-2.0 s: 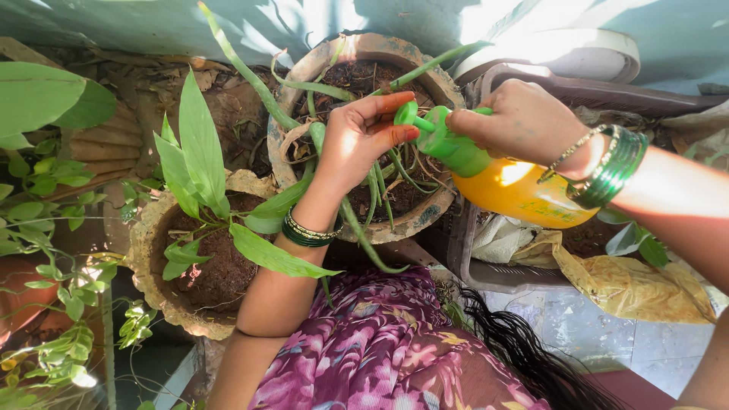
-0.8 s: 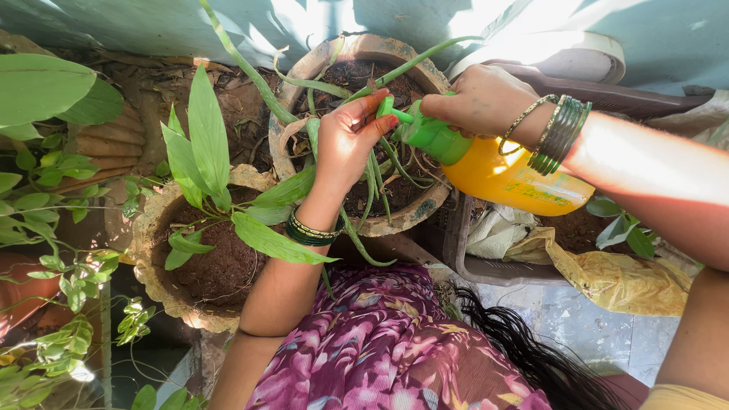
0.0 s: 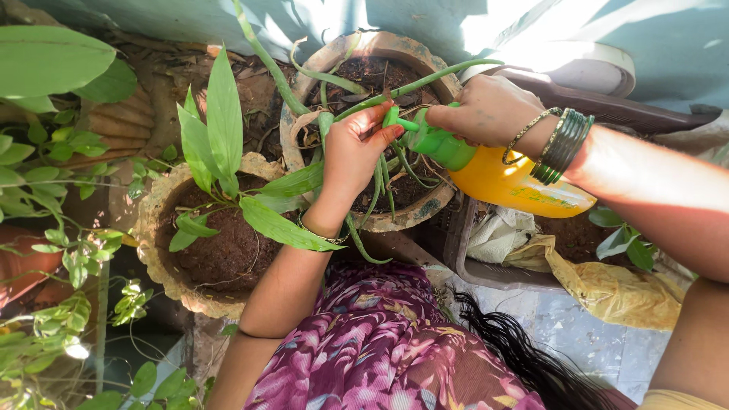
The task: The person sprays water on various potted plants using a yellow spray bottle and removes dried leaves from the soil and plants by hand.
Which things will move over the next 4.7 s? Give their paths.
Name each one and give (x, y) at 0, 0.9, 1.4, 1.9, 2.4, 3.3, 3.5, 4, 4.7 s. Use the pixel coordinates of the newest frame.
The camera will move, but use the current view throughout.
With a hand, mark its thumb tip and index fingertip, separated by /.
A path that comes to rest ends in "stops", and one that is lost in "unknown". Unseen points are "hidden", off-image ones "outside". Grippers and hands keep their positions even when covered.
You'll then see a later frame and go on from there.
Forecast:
yellow spray bottle with green pump top: (490, 172) (462, 200) (455, 209) (452, 209) (446, 209) stops
left hand: (400, 130)/(390, 103) (367, 174)/(355, 144) (359, 187)/(345, 157) (355, 189)/(341, 160) (352, 182)/(339, 153) (350, 184)/(335, 156) stops
right hand: (430, 116)/(467, 139) (392, 158)/(431, 173) (390, 175)/(414, 179) (392, 178)/(404, 180) (376, 164)/(419, 176) (371, 165)/(413, 176) stops

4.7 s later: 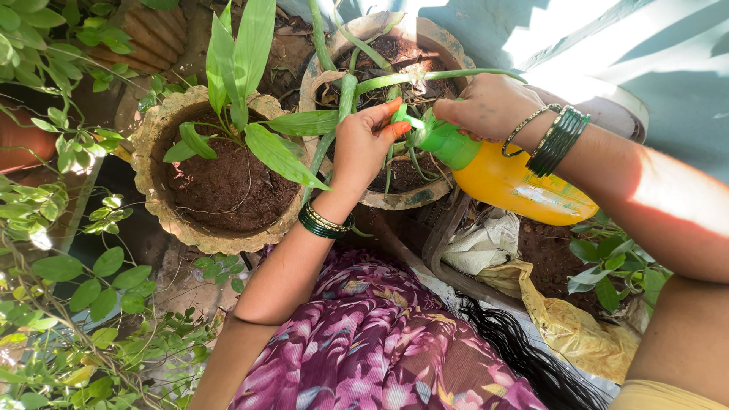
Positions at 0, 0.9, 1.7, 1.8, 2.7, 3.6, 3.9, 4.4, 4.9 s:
yellow spray bottle with green pump top: (492, 171) (492, 173) (502, 171) (503, 173) (524, 186) (483, 157) (489, 152) (459, 157) (339, 226)
left hand: (407, 128)/(399, 99) (405, 130)/(404, 105) (419, 120)/(417, 88) (422, 116)/(421, 90) (536, 171)/(547, 98) (493, 208)/(458, 114) (503, 193)/(474, 112) (479, 198)/(421, 110) (240, 200)/(226, 148)
right hand: (436, 111)/(469, 134) (439, 112)/(470, 139) (457, 106)/(487, 134) (460, 105)/(489, 134) (553, 176)/(560, 158) (510, 172)/(507, 159) (520, 168)/(513, 162) (489, 165)/(494, 162) (319, 191)/(351, 176)

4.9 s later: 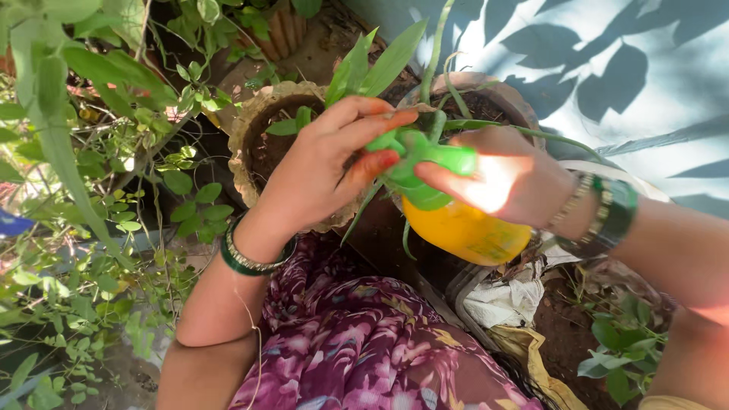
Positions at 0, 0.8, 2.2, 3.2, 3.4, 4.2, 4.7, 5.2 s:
yellow spray bottle with green pump top: (451, 211) (419, 212) (401, 206) (386, 218) (396, 221) (389, 219) stops
left hand: (394, 160)/(410, 115) (307, 115)/(303, 92) (324, 151)/(320, 123) (385, 146)/(393, 120) (396, 143)/(404, 120) (378, 137)/(396, 119) (382, 144)/(391, 127) (373, 143)/(383, 133)
right hand: (432, 182)/(454, 181) (376, 170)/(417, 177) (346, 176)/(391, 172) (395, 163)/(401, 191) (403, 159)/(408, 187) (401, 155)/(400, 179) (396, 162)/(395, 172) (394, 159)/(394, 180)

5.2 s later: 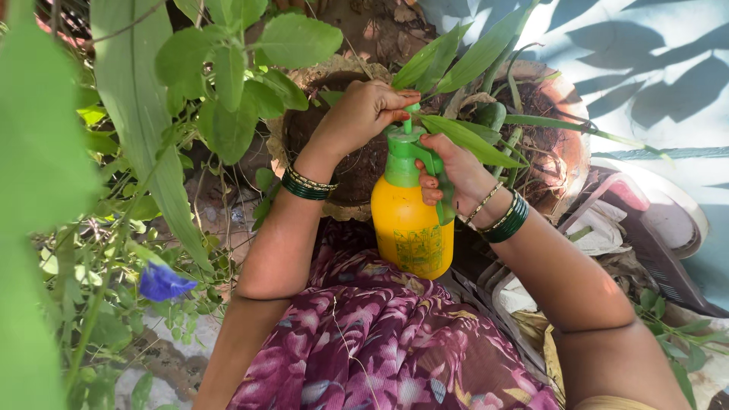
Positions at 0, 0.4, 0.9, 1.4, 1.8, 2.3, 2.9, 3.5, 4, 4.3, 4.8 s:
yellow spray bottle with green pump top: (410, 203) (409, 203) (407, 205) (409, 206) (412, 208) (406, 196) (393, 192) (399, 197) stops
left hand: (403, 115)/(415, 105) (404, 121)/(415, 101) (403, 121)/(415, 101) (404, 122)/(413, 104) (404, 119)/(410, 108) (398, 112)/(405, 93) (389, 119)/(393, 103) (397, 116)/(395, 106) (384, 117)/(387, 100) stops
right hand: (426, 135)/(422, 158) (419, 132)/(425, 169) (420, 140)/(423, 171) (419, 141)/(422, 171) (419, 140)/(423, 170) (408, 129)/(416, 161) (402, 134)/(411, 162) (407, 134)/(414, 163) (395, 133)/(404, 158) stops

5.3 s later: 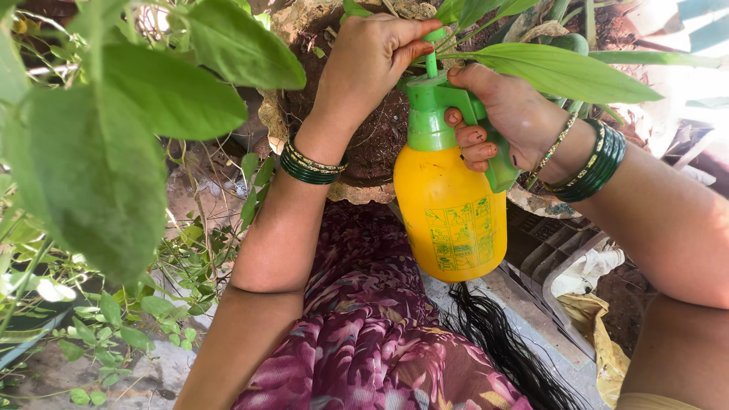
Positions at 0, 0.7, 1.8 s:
left hand: (430, 49)/(436, 23) (431, 44)/(428, 27) (427, 47)/(420, 32)

